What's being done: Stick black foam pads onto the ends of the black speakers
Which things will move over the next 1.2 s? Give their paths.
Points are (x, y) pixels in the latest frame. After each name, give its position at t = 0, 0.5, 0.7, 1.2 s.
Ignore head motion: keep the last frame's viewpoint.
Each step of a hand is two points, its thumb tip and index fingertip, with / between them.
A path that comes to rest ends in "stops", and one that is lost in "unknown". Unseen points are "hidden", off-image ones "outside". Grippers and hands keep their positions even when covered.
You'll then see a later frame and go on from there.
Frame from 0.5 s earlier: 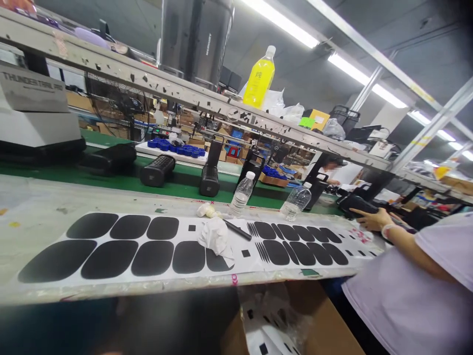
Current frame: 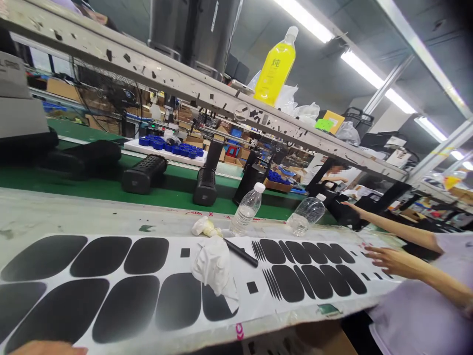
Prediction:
crumpled white cloth: (212, 263) (212, 263) (214, 259) (238, 260)
right hand: (367, 219)/(366, 215) (190, 271)/(195, 242) (212, 254)/(213, 241) (244, 258)/(239, 247)

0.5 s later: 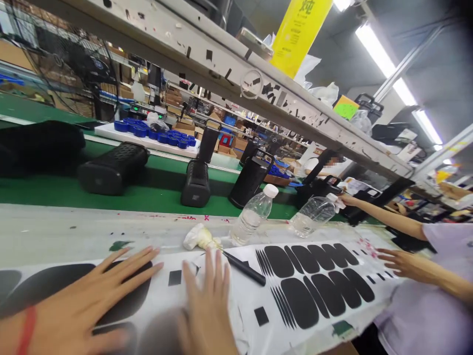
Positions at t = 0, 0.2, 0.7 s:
crumpled white cloth: (209, 268) (210, 273) (239, 273)
left hand: (136, 329)/(155, 272) (155, 332)/(181, 270) (159, 328)/(177, 274)
right hand: (181, 304)/(187, 263) (209, 271)/(209, 254) (248, 276)/(241, 261)

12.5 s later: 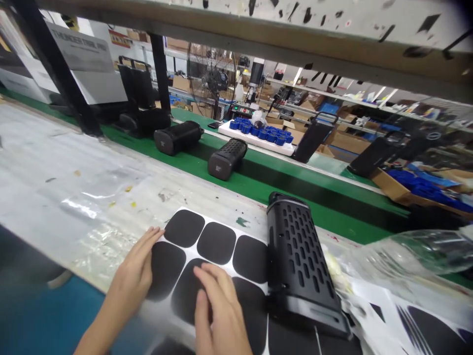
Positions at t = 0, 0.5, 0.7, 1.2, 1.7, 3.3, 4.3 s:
black foam pad: (163, 269) (163, 269) (163, 269) (163, 269) (163, 269) (466, 322) outside
left hand: (152, 249)/(163, 233) (150, 250)/(160, 233) (150, 249)/(160, 233) (151, 245)/(155, 227) (151, 245)/(155, 228) (237, 295)/(252, 252) outside/(290, 270)

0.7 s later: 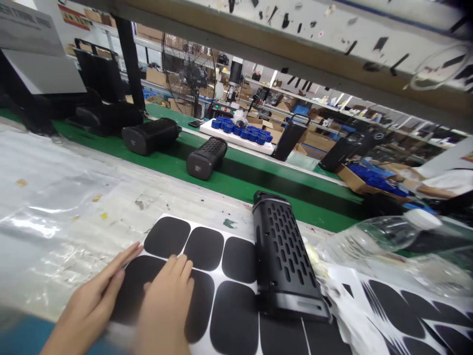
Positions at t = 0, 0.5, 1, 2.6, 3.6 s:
black foam pad: (137, 288) (137, 288) (137, 288) (420, 295) outside
left hand: (128, 266)/(139, 245) (129, 261)/(133, 239) (129, 261)/(133, 240) (229, 300)/(243, 256) outside/(278, 268)
right hand: (154, 286)/(167, 261) (170, 287)/(177, 262) (172, 285)/(175, 262) outside/(419, 330) outside/(348, 352)

